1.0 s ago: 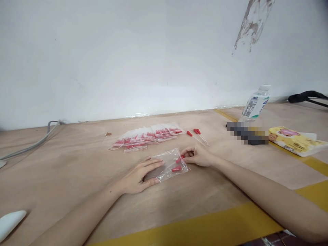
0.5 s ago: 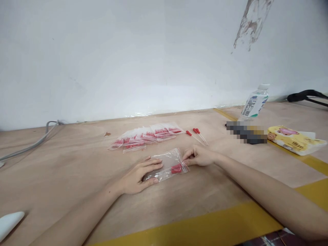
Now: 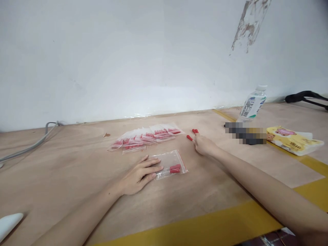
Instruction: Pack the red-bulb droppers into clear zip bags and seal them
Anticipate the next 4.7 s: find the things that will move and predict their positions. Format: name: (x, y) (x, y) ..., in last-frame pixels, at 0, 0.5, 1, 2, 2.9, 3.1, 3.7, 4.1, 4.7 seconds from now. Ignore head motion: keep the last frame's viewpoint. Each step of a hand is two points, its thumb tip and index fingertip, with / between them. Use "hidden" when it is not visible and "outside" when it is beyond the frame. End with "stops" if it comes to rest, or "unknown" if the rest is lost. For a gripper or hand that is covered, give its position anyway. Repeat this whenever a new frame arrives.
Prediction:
red-bulb dropper: (193, 141) (189, 144) (176, 157) (166, 164) stops
red-bulb dropper: (196, 134) (196, 134) (196, 134) (198, 135) (187, 142) (185, 145) (175, 153) (167, 158) (166, 162)
left hand: (155, 174)/(164, 168) (155, 175)/(163, 165) (157, 177)/(162, 160) (156, 173)/(162, 162) (156, 173)/(163, 162) (156, 174)/(163, 162) (156, 173)/(163, 159) unknown
right hand: (194, 142)/(193, 137) (186, 143)/(192, 129) (182, 156)/(179, 155) (198, 137)/(199, 135) (183, 143)/(191, 131) (183, 144)/(186, 135) (180, 152)/(180, 149) (174, 154)/(174, 154) (199, 136)/(201, 131)

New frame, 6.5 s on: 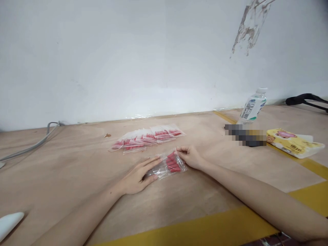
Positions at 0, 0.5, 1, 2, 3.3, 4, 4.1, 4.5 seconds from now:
clear zip bag of droppers: (167, 165) (168, 165) (165, 165) (163, 157) stops
left hand: (156, 176)/(163, 159) (157, 177)/(163, 161) (147, 158)/(149, 154) (158, 164)/(161, 155) (163, 165)/(166, 165) (168, 164)/(167, 166) (168, 163)/(167, 165) (157, 165)/(158, 167)
right hand: (173, 153)/(173, 156) (175, 154)/(176, 149) (180, 159)/(184, 158) (174, 166)/(169, 165) (174, 162)/(173, 164) (170, 163)/(171, 164) (171, 162)/(172, 164) (173, 161)/(173, 163)

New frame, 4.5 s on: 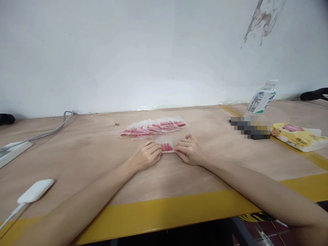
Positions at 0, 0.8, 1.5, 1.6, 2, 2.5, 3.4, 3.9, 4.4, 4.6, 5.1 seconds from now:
clear zip bag of droppers: (166, 143) (164, 144) (167, 147) (166, 145) (187, 138) (200, 127) stops
pile of filled zip bags: (152, 128) (152, 128) (152, 128) (152, 128) (149, 129) (132, 131) (121, 133) stops
clear zip bag of droppers: hidden hidden hidden hidden hidden (176, 123) (162, 132) stops
left hand: (161, 152)/(162, 154) (159, 155)/(155, 156) (158, 156)/(158, 149) (157, 145)/(159, 139) (174, 130)/(171, 122) (158, 133)/(156, 126) (159, 139)/(159, 140) (159, 142)/(160, 143) (161, 141)/(163, 141) (162, 142)/(163, 143) (165, 141)/(165, 142)
right hand: (176, 150)/(175, 152) (175, 153)/(175, 149) (171, 163)/(169, 151) (167, 171)/(160, 151) (186, 158)/(188, 152) (181, 131)/(181, 122) (174, 137)/(173, 138) (177, 136)/(177, 139) (174, 136)/(170, 133) (175, 135)/(171, 133) (176, 139)/(178, 141)

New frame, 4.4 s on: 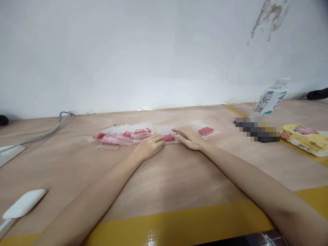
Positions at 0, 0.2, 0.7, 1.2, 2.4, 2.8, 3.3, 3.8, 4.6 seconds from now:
clear zip bag of droppers: (167, 135) (168, 136) (166, 134) (166, 134) (167, 137) (178, 128) (199, 128) stops
clear zip bag of droppers: (142, 131) (142, 131) (142, 131) (142, 131) (142, 131) (143, 132) (154, 132) (164, 134) (165, 133)
left hand: (163, 143)/(165, 143) (164, 144)/(164, 145) (167, 143)/(166, 144) (175, 141)/(174, 142) (160, 146)/(159, 142) (144, 136)/(145, 131) (157, 135)/(159, 135) (162, 144)/(161, 135) (172, 140)/(175, 139)
right hand: (176, 138)/(172, 134) (177, 136)/(173, 134) (179, 141)/(180, 143) (178, 140)/(178, 141) (176, 143)/(174, 139) (190, 128)/(185, 125) (201, 132)/(200, 130) (176, 140)/(174, 139) (176, 138)/(177, 139)

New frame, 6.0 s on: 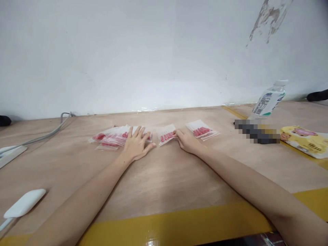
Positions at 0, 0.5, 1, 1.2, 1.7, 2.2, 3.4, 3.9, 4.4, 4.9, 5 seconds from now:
clear zip bag of droppers: (167, 135) (200, 128) (200, 128) (200, 128) (200, 128) (200, 128) (200, 128) hidden hidden hidden hidden
clear zip bag of droppers: (142, 135) (149, 136) (165, 134) (165, 134) (165, 135) (165, 135) (167, 133) (203, 128) (205, 128) stops
clear zip bag of droppers: hidden hidden (131, 135) (131, 135) (131, 135) (131, 135) (132, 134) (141, 135) (160, 137) stops
left hand: (155, 145)/(152, 134) (159, 144)/(157, 137) (163, 146)/(168, 141) (162, 146)/(167, 143) (170, 143)/(173, 142) (170, 141)/(169, 143) (146, 138)/(143, 132) (156, 141)/(152, 138) (163, 149)/(161, 137) (162, 147)/(166, 140) (162, 147)/(165, 140)
right hand: (178, 137)/(174, 136) (218, 131)/(214, 127) (178, 143)/(174, 141) (178, 141)/(174, 141) (174, 142)/(174, 143) (175, 141)/(176, 142) (178, 135)/(174, 133) (218, 130)/(217, 128) (170, 147)/(166, 142) (172, 145)/(170, 146) (172, 144)/(170, 146)

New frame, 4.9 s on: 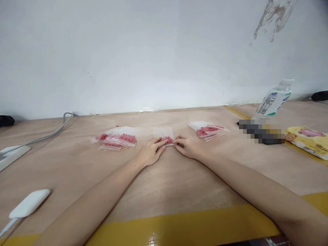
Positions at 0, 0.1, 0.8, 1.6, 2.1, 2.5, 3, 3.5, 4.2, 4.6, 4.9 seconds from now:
clear zip bag of droppers: (163, 137) (164, 137) (163, 136) (165, 139) (187, 131) (192, 133) stops
clear zip bag of droppers: (128, 136) (128, 136) (128, 136) (128, 136) (128, 137) (155, 138) (168, 140) (167, 137) stops
left hand: (164, 147)/(168, 140) (165, 147)/(168, 140) (171, 144)/(172, 145) (160, 147)/(158, 147) (134, 135)/(129, 137) (158, 143)/(154, 136) (163, 149)/(166, 140) (167, 148)/(168, 140) (172, 145)/(173, 146) (160, 144)/(158, 147) (160, 145)/(157, 148)
right hand: (175, 145)/(172, 146) (175, 144)/(173, 146) (172, 144)/(173, 145) (176, 145)/(173, 139) (190, 138)/(185, 137) (183, 144)/(186, 139) (179, 149)/(171, 144) (177, 143)/(176, 145) stops

